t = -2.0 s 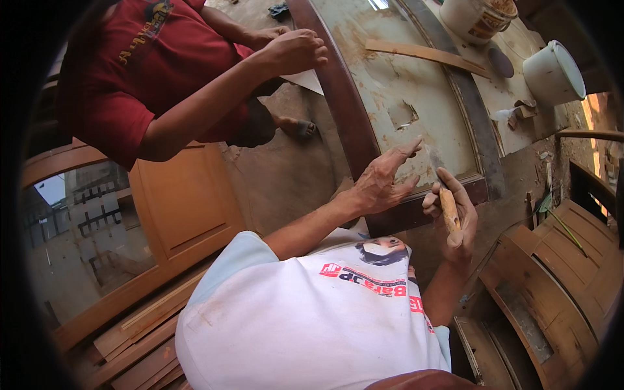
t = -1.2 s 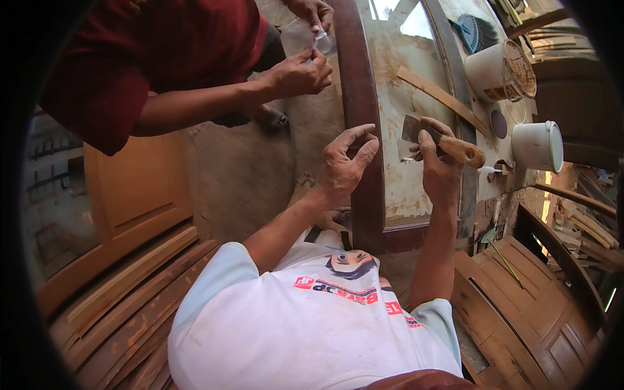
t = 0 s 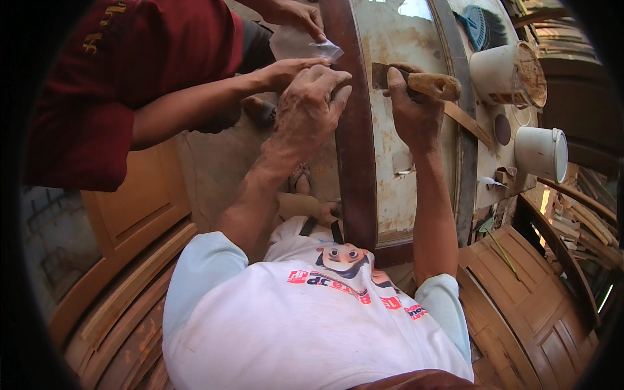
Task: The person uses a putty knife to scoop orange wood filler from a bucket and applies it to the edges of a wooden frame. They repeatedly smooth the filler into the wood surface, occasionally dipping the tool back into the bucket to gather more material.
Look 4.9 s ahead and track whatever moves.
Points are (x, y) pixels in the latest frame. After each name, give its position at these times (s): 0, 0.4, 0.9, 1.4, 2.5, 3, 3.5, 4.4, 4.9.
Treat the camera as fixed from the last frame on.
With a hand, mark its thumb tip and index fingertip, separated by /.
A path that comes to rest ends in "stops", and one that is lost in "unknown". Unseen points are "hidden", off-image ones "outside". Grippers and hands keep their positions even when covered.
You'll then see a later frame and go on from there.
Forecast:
putty knife with wooden handle: (413, 81) (377, 46) (363, 36) (347, 23) (481, 250) (448, 276) (396, 277) (415, 250) (411, 245)
left hand: (351, 94)/(347, 72) (328, 54)/(325, 37) (338, 39)/(339, 38) (337, 34)/(335, 29) (390, 209)/(394, 191) (393, 249)/(424, 228) (408, 245)/(432, 225) (435, 233)/(449, 222) (435, 234)/(449, 221)
right hand: (391, 72)/(389, 70) (352, 46)/(357, 46) (348, 38)/(355, 42) (335, 22)/(346, 40) (483, 234)/(486, 227) (448, 265)/(451, 265) (394, 279)/(406, 274) (408, 250)/(423, 246) (405, 245)/(420, 241)

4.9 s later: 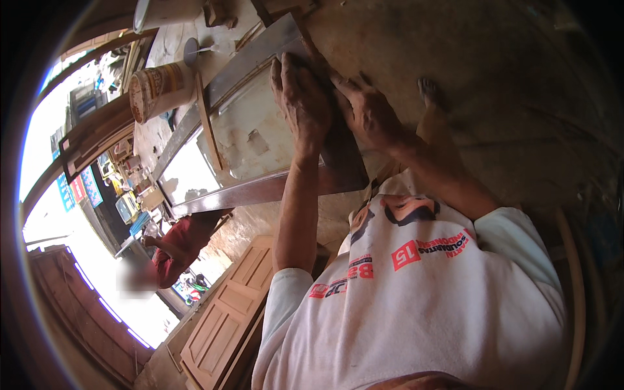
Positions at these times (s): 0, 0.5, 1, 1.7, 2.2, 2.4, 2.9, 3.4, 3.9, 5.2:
putty knife with wooden handle: (341, 86) (341, 90) (343, 87) (343, 74) (332, 45) (368, 52) (357, 83) (369, 100) (396, 167) (377, 182)
left hand: (304, 69)/(286, 55) (305, 71)/(289, 59) (312, 67)/(291, 52) (315, 63)/(292, 48) (317, 62)/(292, 47) (335, 65)/(305, 42) (316, 50)/(294, 27) (310, 47)/(284, 26) (317, 51)/(291, 27) (292, 122)/(285, 107)
right hand: (340, 100)/(332, 74) (341, 105)/(334, 82) (342, 97)/(335, 76) (344, 82)/(342, 65) (333, 56)/(333, 43) (361, 59)/(359, 50) (363, 91)/(359, 75) (372, 112)/(366, 97) (390, 178)/(380, 155) (382, 192)/(366, 174)

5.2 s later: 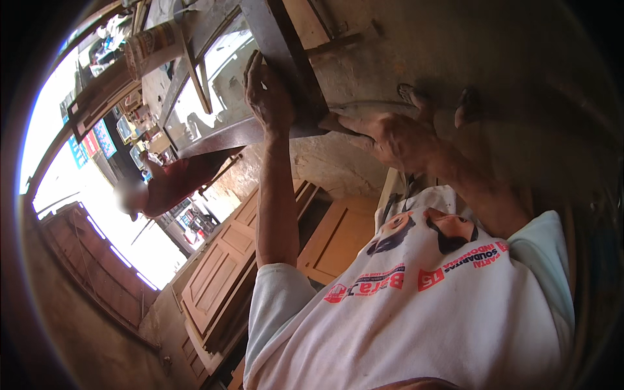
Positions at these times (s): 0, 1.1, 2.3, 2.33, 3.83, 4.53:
putty knife with wooden handle: (351, 133) (416, 42) outside outside outside outside
left hand: (263, 67)/(259, 53) (306, 9)/outside (293, 20)/(247, 12) (296, 18)/(251, 11) (333, 40)/(267, 40) (331, 46)/(268, 40)
right hand: (355, 144)/(341, 123) (418, 51)/(417, 40) outside outside outside outside

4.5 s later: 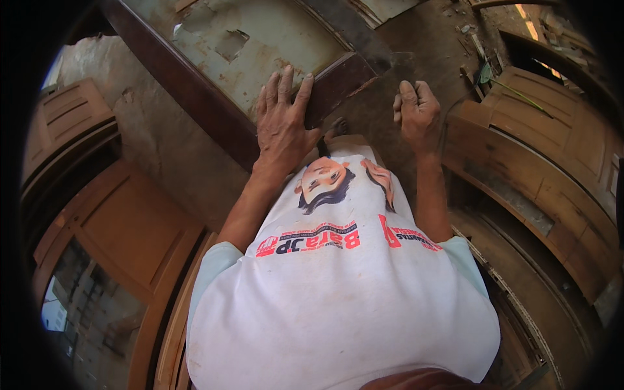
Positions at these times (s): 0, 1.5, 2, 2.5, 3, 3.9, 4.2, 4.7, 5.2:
putty knife with wooden handle: (409, 84) (401, 85) (366, 91) (313, 113) (314, 119) (351, 92) (344, 97) (422, 84) (425, 77)
left hand: (317, 125)/(311, 75) (294, 133)/(285, 91) (271, 158)/(254, 119) (275, 156)/(256, 122) (274, 155)/(257, 122) (274, 157)/(257, 123) (271, 157)/(257, 124) stops
right hand: (387, 91)/(394, 104) (408, 99)/(417, 82) (341, 111)/(354, 101) (260, 148)/(273, 136) (272, 143)/(290, 143) (284, 141)/(301, 139) (289, 130)/(307, 130) (470, 74)/(447, 76) (484, 66)/(465, 72)

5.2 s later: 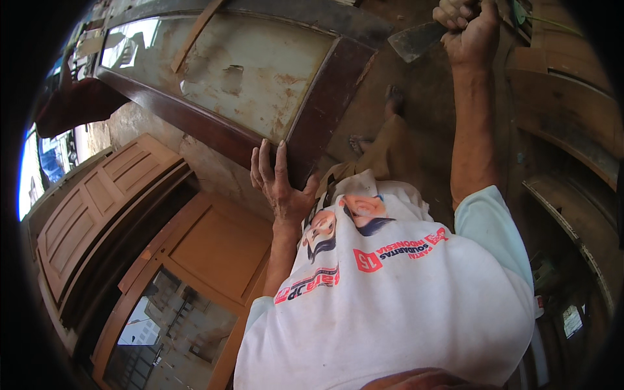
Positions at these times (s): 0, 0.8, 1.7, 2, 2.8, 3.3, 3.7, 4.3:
putty knife with wooden handle: (437, 29) (441, 21) (433, 19) (434, 17) (400, 44) (411, 39) (393, 76) (422, 52)
right hand: outside/(475, 5) outside outside outside outside/(425, 3) outside/(439, 1) (427, 2)/(412, 34) (430, 41)/(422, 44)

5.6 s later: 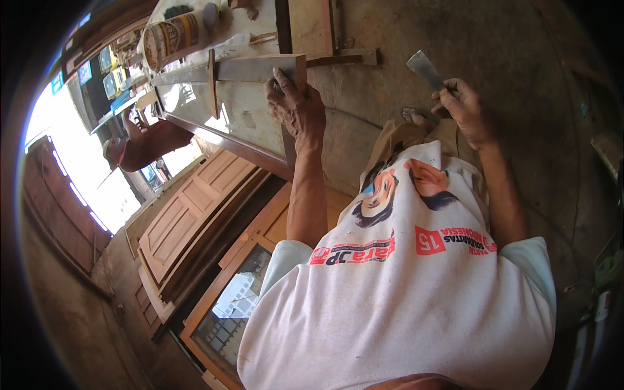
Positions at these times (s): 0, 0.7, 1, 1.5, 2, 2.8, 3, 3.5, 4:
putty knife with wooden handle: (438, 85) (415, 78) (413, 78) (417, 52) (344, 69) (330, 67) (288, 11) (163, 25) (120, 42)
left hand: (307, 86)/(276, 71) (315, 90)/(284, 72) (316, 91)/(288, 72) (318, 106)/(301, 84) (328, 121)/(287, 107) (338, 134)/(297, 111) (340, 118)/(311, 94) (347, 113)/(323, 84) (345, 99)/(311, 100)
right hand: (442, 92)/(436, 88) (420, 84)/(414, 79) (418, 86)/(410, 78) (422, 62)/(417, 52) (346, 76)/(351, 65) (336, 73)/(339, 70) (294, 15)/(291, 15) (168, 26)/(165, 24) (122, 37)/(118, 39)

